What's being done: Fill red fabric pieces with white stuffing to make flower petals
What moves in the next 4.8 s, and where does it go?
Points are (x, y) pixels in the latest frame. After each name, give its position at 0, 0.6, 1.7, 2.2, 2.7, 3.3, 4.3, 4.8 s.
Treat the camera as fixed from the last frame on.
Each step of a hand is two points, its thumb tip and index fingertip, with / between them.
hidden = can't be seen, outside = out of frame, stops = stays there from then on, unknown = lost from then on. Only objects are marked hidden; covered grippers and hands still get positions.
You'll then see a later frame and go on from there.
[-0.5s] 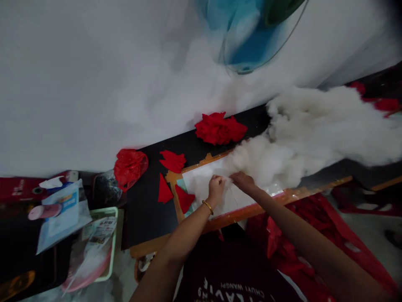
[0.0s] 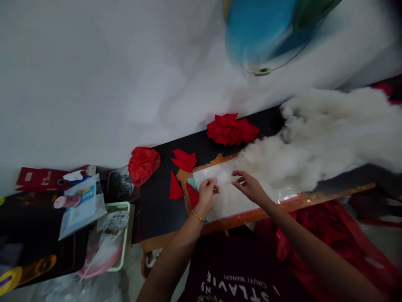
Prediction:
wad of white stuffing: (223, 195) (218, 197) (217, 196) (219, 198) (215, 195) (218, 200) (226, 211) (209, 216)
left hand: (217, 179)/(215, 182) (212, 183)/(212, 190) (223, 201)/(224, 207) (212, 208)/(210, 203) (215, 201)/(207, 186) (215, 198)/(217, 198) (185, 214)/(176, 205) (197, 205)/(198, 197)
right hand: (234, 182)/(233, 175) (224, 185)/(223, 181) (224, 201)/(225, 191) (228, 207)/(229, 202) (219, 197)/(218, 193) (217, 203)/(219, 186) (222, 206)/(221, 203) (205, 212)/(204, 213)

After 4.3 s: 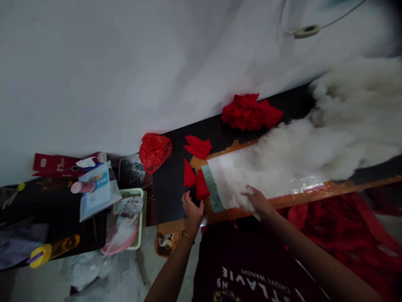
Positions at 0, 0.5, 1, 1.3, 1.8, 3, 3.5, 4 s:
red triangular fabric piece: (202, 186) (212, 185) (216, 181) (217, 177) (218, 174) (210, 171) (223, 175) (223, 176)
wad of white stuffing: (244, 198) (226, 203) (224, 198) (227, 196) (230, 195) (228, 186) (231, 199) (228, 200)
left hand: (201, 200)/(191, 191) (214, 192)/(215, 184) (219, 185)/(223, 184) (226, 185)/(229, 184) (226, 179)/(229, 179) (218, 169)/(214, 162) (236, 178)/(231, 169) unknown
right hand: (242, 193)/(239, 190) (223, 199)/(222, 200) (226, 196)/(223, 193) (229, 191)/(225, 190) (229, 184)/(226, 187) (226, 176)/(230, 167) (230, 194)/(220, 188) (227, 199)/(220, 191)

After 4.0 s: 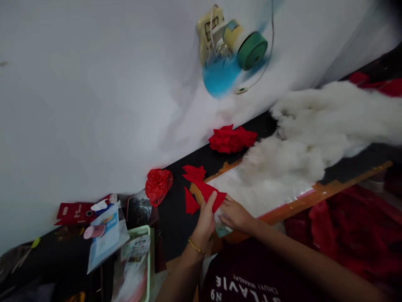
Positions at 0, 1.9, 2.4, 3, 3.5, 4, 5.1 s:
wad of white stuffing: (220, 215) hidden (220, 204) (220, 201) (230, 192) (223, 202) (223, 215)
right hand: (219, 214)/(212, 208) (215, 206)/(208, 205) (224, 209)/(218, 207) (220, 201)/(214, 198) (225, 192)/(223, 186) (223, 204)/(216, 196) (219, 205)/(210, 200)

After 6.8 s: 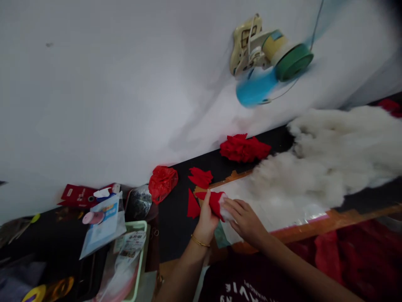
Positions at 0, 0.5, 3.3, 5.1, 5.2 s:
red triangular fabric piece: (214, 201) (212, 206) (223, 212) (215, 200) (216, 201)
wad of white stuffing: (225, 209) (224, 215) hidden (221, 221) (223, 222)

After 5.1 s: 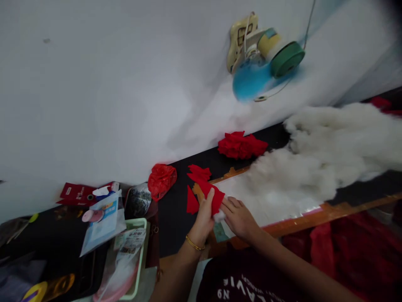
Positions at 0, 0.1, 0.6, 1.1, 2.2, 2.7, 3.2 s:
red triangular fabric piece: (213, 195) (214, 196) (206, 194) (205, 195) (216, 188) (219, 197) (220, 193)
wad of white stuffing: (219, 215) (220, 216) (220, 202) (220, 207) (219, 202) (221, 211) (221, 207)
right hand: (225, 215)/(216, 207) (225, 215)/(217, 207) (220, 215)/(220, 197) (228, 215)/(224, 213) (224, 202)/(223, 192) (233, 206)/(231, 203) (228, 203)/(226, 195)

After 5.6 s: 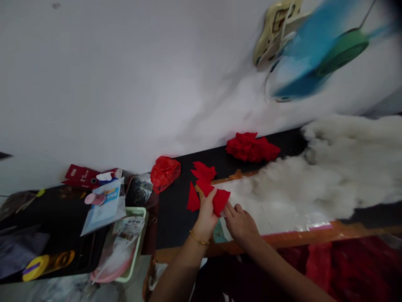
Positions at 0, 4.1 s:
red triangular fabric piece: (216, 197) (311, 278)
left hand: (217, 188)/(214, 186) (189, 218)/(193, 207)
right hand: (228, 217)/(220, 208) (298, 247)/(296, 248)

